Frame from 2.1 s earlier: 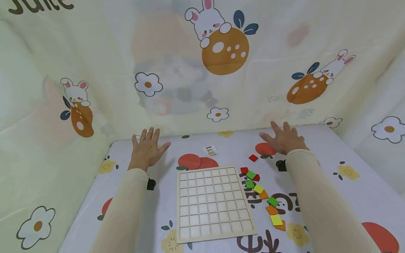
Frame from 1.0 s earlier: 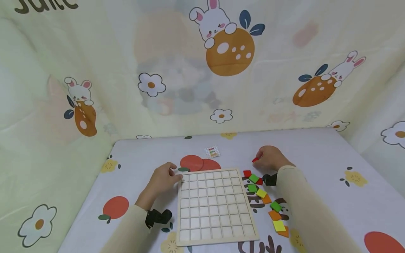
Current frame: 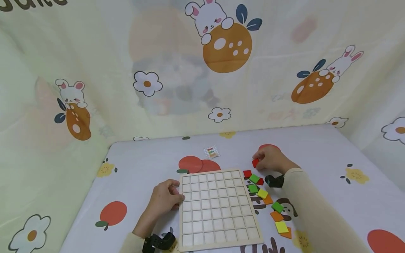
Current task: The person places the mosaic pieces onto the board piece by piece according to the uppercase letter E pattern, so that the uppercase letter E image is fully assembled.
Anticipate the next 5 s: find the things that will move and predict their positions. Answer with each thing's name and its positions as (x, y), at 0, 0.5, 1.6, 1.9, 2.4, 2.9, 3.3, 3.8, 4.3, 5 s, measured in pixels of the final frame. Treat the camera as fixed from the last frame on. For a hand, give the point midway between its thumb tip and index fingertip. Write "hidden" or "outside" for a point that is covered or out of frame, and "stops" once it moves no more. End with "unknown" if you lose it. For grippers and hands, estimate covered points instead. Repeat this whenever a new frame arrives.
red square mosaic tile: (255, 163) (255, 164) (222, 181) stops
right hand: (259, 162) (258, 165) (229, 181) (227, 182) (227, 182) (226, 183) (226, 183) (226, 182) (241, 169) (252, 174)

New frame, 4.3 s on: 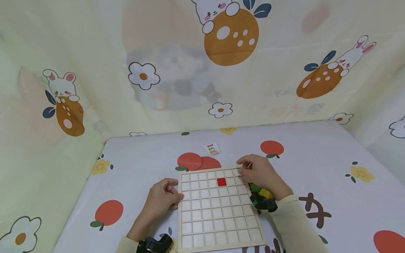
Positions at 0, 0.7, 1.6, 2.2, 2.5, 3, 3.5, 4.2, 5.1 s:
red square mosaic tile: (250, 171) (249, 172) (246, 171) (236, 173) (222, 176) (213, 181) stops
right hand: (243, 167) (254, 172) (250, 169) (241, 175) (228, 178) (220, 180) (219, 181) (222, 180) (263, 179)

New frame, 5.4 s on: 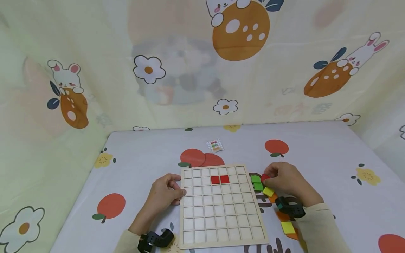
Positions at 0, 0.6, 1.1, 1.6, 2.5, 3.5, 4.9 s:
red square mosaic tile: (265, 178) (267, 175) (266, 173) (227, 175) (207, 179) stops
right hand: (268, 179) (270, 174) (269, 176) (233, 175) (214, 179) (214, 179) (270, 189)

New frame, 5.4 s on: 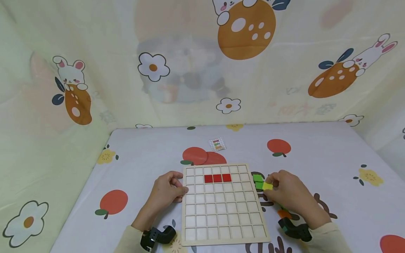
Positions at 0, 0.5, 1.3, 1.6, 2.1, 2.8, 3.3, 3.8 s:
yellow square mosaic tile: (268, 186) (247, 183) (219, 182) (214, 186) (210, 187) stops
right hand: (269, 188) (250, 184) (224, 182) (219, 186) (216, 188) (215, 187) (216, 185) (251, 172)

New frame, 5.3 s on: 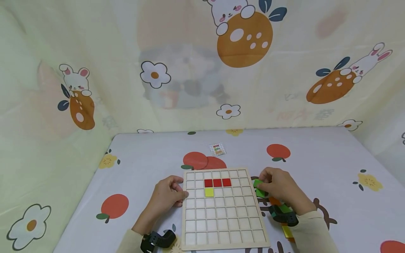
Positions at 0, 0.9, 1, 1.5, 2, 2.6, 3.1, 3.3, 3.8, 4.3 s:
green square mosaic tile: (258, 183) (258, 180) (258, 180) (257, 178) (244, 182) (226, 191) (217, 197) (214, 198) (212, 200) (210, 201)
right hand: (263, 182) (262, 179) (262, 179) (262, 179) (250, 182) (233, 192) (223, 198) (221, 199) (218, 200) (217, 200)

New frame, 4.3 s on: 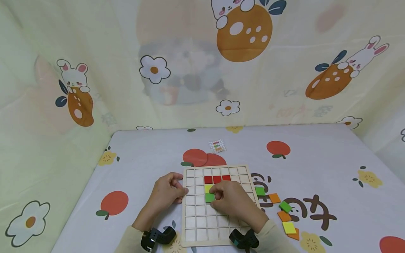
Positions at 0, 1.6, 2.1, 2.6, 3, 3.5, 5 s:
green square mosaic tile: (260, 191) hidden (260, 190) (259, 189) (259, 183) (262, 180) (259, 175)
right hand: (217, 197) (258, 185) (262, 190) (265, 187) (262, 181) (265, 180) (263, 176)

